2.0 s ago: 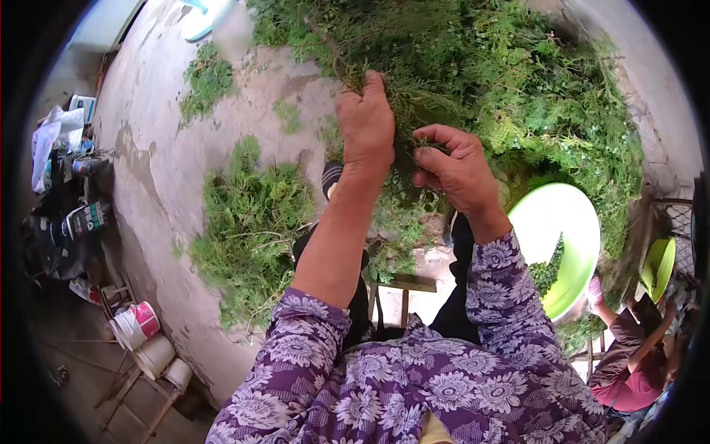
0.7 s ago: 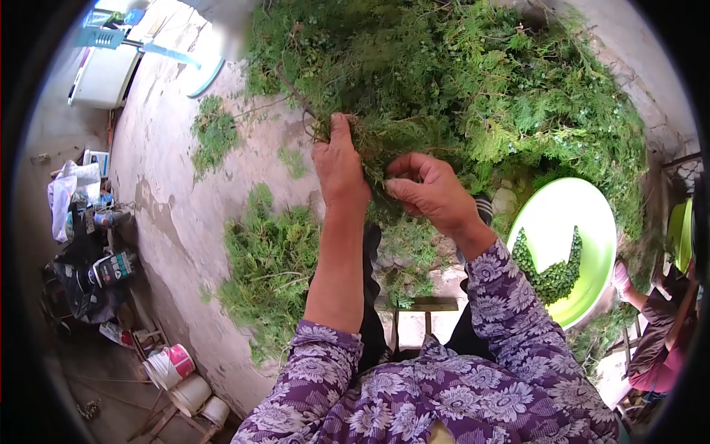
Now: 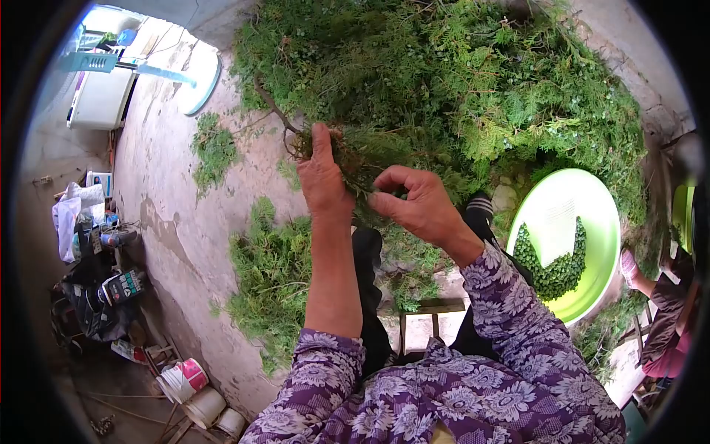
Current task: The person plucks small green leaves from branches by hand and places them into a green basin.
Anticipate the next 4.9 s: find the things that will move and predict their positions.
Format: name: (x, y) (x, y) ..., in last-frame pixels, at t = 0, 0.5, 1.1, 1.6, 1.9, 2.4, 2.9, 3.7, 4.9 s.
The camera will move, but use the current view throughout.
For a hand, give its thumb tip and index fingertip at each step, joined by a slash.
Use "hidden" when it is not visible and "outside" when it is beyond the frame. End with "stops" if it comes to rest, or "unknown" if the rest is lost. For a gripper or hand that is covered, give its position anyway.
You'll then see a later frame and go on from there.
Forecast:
leafy cypress branch: (355, 158) (327, 164) (340, 171) (344, 181) (331, 178) (348, 169) (357, 171) (421, 263) (462, 342)
left hand: (317, 125)/(336, 132) (271, 134)/(289, 138) (285, 135)/(298, 141) (301, 131)/(312, 143) (279, 138)/(294, 144) (302, 129)/(318, 134) (316, 129)/(332, 136) (415, 196)/(413, 200) (462, 330)/(462, 301)
right hand: (375, 202)/(377, 193) (412, 181)/(399, 180) (403, 167)/(409, 164) (401, 211)/(412, 211) (424, 226)/(409, 234) (403, 156)/(393, 155) (392, 158)/(385, 154) (451, 270)/(448, 274) outside

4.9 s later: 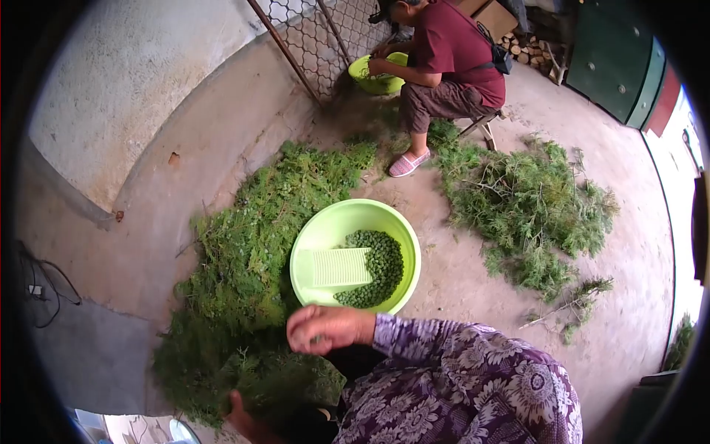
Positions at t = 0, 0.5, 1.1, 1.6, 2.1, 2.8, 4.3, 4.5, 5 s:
leafy cypress branch: (277, 394) (281, 401) (243, 412) (244, 412) (244, 406) (255, 403) (265, 404) (261, 409) (260, 419)
left hand: (231, 393)/(231, 388) (233, 412)/(228, 408) (194, 431)/(185, 418) (230, 428)/(217, 417) (227, 433)/(229, 415) outside outside outside outside
right hand: (297, 341)/(295, 346) (328, 279)/(335, 268) (291, 397)/(289, 395) (257, 378)/(264, 387) (255, 378)/(253, 378) (259, 377)/(253, 374) (261, 374)/(258, 372) (257, 380)/(253, 378) (251, 391)/(250, 390)

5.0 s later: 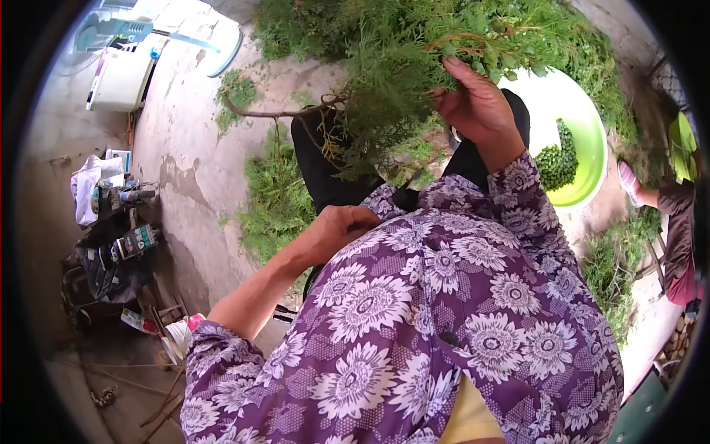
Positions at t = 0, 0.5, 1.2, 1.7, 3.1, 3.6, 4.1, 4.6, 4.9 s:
leafy cypress branch: (394, 83) (409, 85) (431, 77) (396, 100) (404, 111) (413, 108) (401, 110) (373, 77) (373, 78)
left hand: (373, 236)/(379, 225) (376, 234)/(376, 224) (419, 88)/(413, 54) (385, 82)/(390, 72) (392, 102)/(384, 107) (400, 99)/(385, 115) (373, 94)/(368, 111) (323, 43)/(333, 50) (323, 36)/(329, 38)
right hand: (449, 59)/(440, 56) (461, 64)/(453, 63) (435, 65)/(437, 59) (412, 79)/(408, 83) (444, 79)/(435, 67) (428, 79)/(428, 62) (551, 91)/(549, 87) (559, 114)/(556, 113) (456, 95)/(448, 90)

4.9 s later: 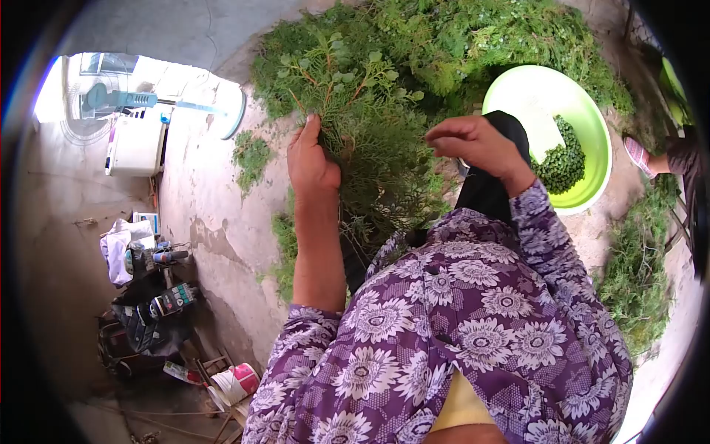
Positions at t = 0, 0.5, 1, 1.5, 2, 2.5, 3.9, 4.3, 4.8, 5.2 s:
leafy cypress branch: (364, 142) (361, 145) (373, 147) (397, 179) (401, 180) (399, 173) (408, 156) (393, 160) (392, 146) (383, 146)
left hand: (312, 113)/(317, 112) (313, 119)/(316, 118) (336, 120)/(339, 113) (401, 181)/(397, 146) (399, 171)/(391, 168) (386, 155)/(378, 159) (397, 166)/(391, 166) (386, 167)/(387, 157) (375, 165)/(374, 154) (373, 166)/(373, 151)
right hand: (439, 141)/(432, 136) (404, 180)/(396, 158) (399, 171)/(397, 166) (400, 160)/(398, 162) (403, 159)/(404, 150) (435, 116)/(429, 117) (407, 141)/(399, 133) (408, 146)/(398, 136) (438, 103)/(434, 113) (385, 156)/(391, 154)

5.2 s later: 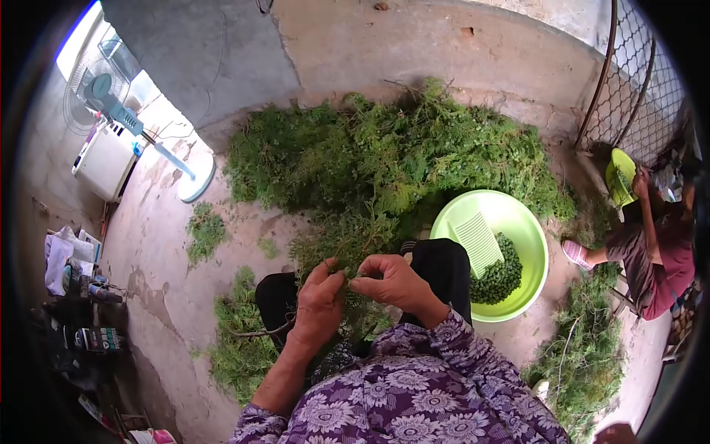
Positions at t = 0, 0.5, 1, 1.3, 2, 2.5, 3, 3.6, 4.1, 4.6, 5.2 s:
leafy cypress branch: (353, 272) (356, 274) (361, 279) (368, 279) (334, 260) (334, 255) (325, 258) (325, 258) (332, 262) stops
left hand: (341, 286)/(343, 274) (348, 286)/(349, 278) (351, 294)/(354, 282) (351, 293)/(358, 277) (291, 255)/(296, 249) (293, 253)/(298, 248) (294, 257)/(296, 251) (298, 257)/(299, 249) (308, 257)/(302, 247) (297, 254)/(292, 247) (309, 257)/(301, 248)
right hand: (354, 281)/(359, 279) (372, 258)/(373, 259) (363, 278)/(362, 270) (360, 275)/(360, 270) (500, 252)/(499, 250) (485, 256)/(483, 255) (350, 281)/(343, 268) (330, 289)/(331, 267) (338, 291)/(332, 290) (345, 300)/(335, 299) (337, 301)/(332, 291)

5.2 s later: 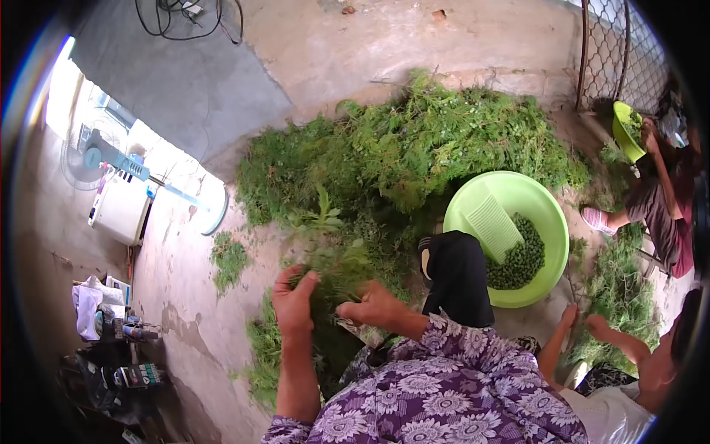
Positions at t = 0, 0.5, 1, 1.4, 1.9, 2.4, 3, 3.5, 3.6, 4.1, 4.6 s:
leafy cypress branch: (333, 277) (275, 279) (249, 303) (258, 303) (259, 303) (268, 278) (300, 278) (292, 284) (289, 292) (306, 287) (308, 283)
left hand: (310, 273)/(302, 266) (248, 264)/(247, 260) (231, 266)/(240, 255) (249, 267)/(258, 254) (251, 273)/(263, 260) (267, 271)/(280, 253) (275, 263)/(275, 257) (292, 284)/(282, 277) (277, 287)/(275, 283) (292, 285)/(287, 279) (296, 287)/(291, 279)
right hand: (341, 312)/(336, 302) (477, 221)/(476, 220) (460, 237)/(457, 233) (361, 312)/(360, 299) (357, 316)/(357, 303) (332, 312)/(325, 295) (338, 297)/(329, 293) (360, 284)/(355, 276) (369, 271)/(363, 267) (343, 299)/(342, 284) (361, 278)/(364, 279)

